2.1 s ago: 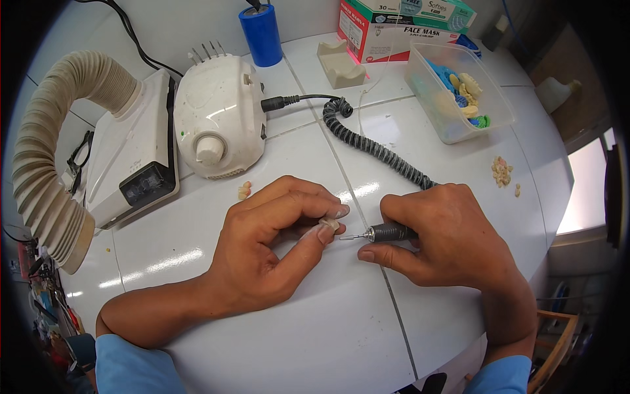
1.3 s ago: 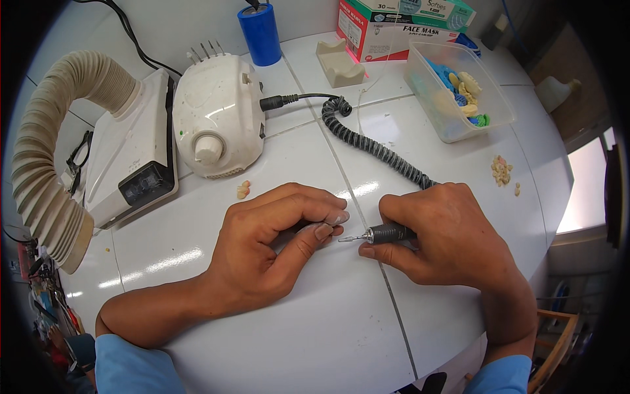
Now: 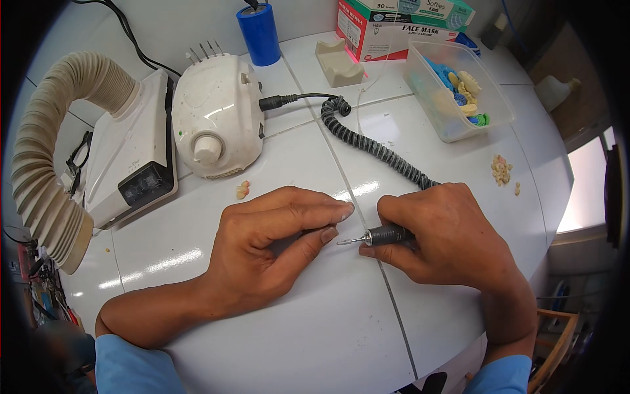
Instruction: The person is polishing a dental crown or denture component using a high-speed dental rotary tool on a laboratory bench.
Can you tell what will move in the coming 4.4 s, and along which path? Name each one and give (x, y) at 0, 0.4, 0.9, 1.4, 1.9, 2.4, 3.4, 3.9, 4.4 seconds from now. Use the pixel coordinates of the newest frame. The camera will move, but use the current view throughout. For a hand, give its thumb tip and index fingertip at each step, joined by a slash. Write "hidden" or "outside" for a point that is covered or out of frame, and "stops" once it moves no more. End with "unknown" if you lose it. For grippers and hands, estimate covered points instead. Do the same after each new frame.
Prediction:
black dental rotary handpiece with coiled cord: (380, 235) (380, 235) (379, 236) (379, 236) (381, 229) (369, 225) (367, 226) stops
left hand: (323, 237)/(347, 215) (323, 241)/(346, 212) (324, 237)/(342, 222) (325, 239)/(334, 219) (318, 232)/(334, 210) (316, 232)/(332, 219) stops
right hand: (368, 249)/(401, 233) (372, 253)/(406, 235) (372, 252)/(406, 235) (373, 253)/(408, 235) (369, 243)/(402, 230) (373, 224)/(404, 232) (371, 225)/(402, 234) stops

